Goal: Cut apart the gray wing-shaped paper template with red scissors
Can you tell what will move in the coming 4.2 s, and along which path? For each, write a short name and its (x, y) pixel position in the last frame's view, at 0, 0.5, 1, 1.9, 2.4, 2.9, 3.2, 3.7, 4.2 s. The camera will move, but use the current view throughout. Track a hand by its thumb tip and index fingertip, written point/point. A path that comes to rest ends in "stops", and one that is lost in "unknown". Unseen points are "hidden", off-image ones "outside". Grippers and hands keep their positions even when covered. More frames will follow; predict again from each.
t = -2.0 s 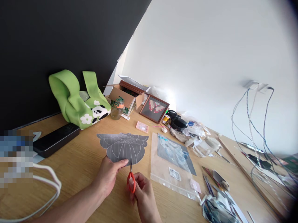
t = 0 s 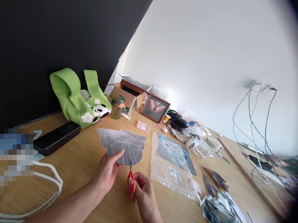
left hand: (127, 150)/(123, 148) (128, 151)/(123, 146) (130, 156)/(126, 149) stops

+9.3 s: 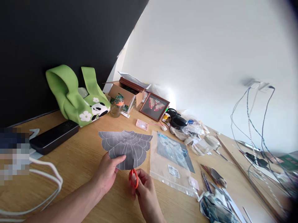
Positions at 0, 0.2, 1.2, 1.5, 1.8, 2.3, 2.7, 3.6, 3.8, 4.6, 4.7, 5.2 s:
left hand: (129, 154)/(125, 148) (128, 154)/(125, 148) (129, 154)/(126, 148) (128, 153)/(126, 147) (128, 151)/(126, 147) (130, 152)/(126, 150) (129, 152)/(126, 149) (130, 153)/(127, 150) (130, 153)/(126, 150) (130, 154)/(126, 154) stops

